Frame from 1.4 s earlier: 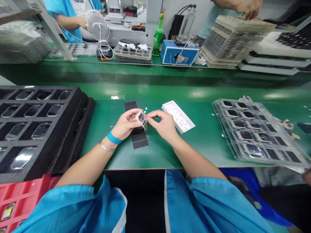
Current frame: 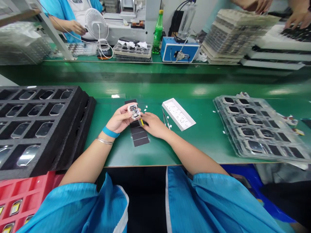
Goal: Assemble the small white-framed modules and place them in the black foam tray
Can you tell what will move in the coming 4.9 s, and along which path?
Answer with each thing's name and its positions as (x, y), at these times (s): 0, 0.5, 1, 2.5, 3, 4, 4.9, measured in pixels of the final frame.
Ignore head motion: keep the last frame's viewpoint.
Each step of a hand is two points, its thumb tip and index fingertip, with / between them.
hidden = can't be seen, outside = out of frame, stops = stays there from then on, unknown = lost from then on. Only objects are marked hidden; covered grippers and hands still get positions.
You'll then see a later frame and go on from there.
white-framed module with attached yellow battery: (135, 111) (135, 112) (142, 119) (133, 115) (134, 115) (139, 120) (139, 119)
left hand: (134, 113)/(136, 104) (136, 114)/(137, 105) (142, 119)/(145, 113) (133, 112)/(132, 110) (134, 112)/(132, 110) (143, 117)/(144, 115) (142, 117)/(143, 115)
right hand: (142, 123)/(137, 118) (141, 121)/(138, 119) (146, 113)/(145, 108) (142, 117)/(140, 117) (141, 115)/(140, 117) (141, 120)/(144, 118) (142, 121)/(144, 121)

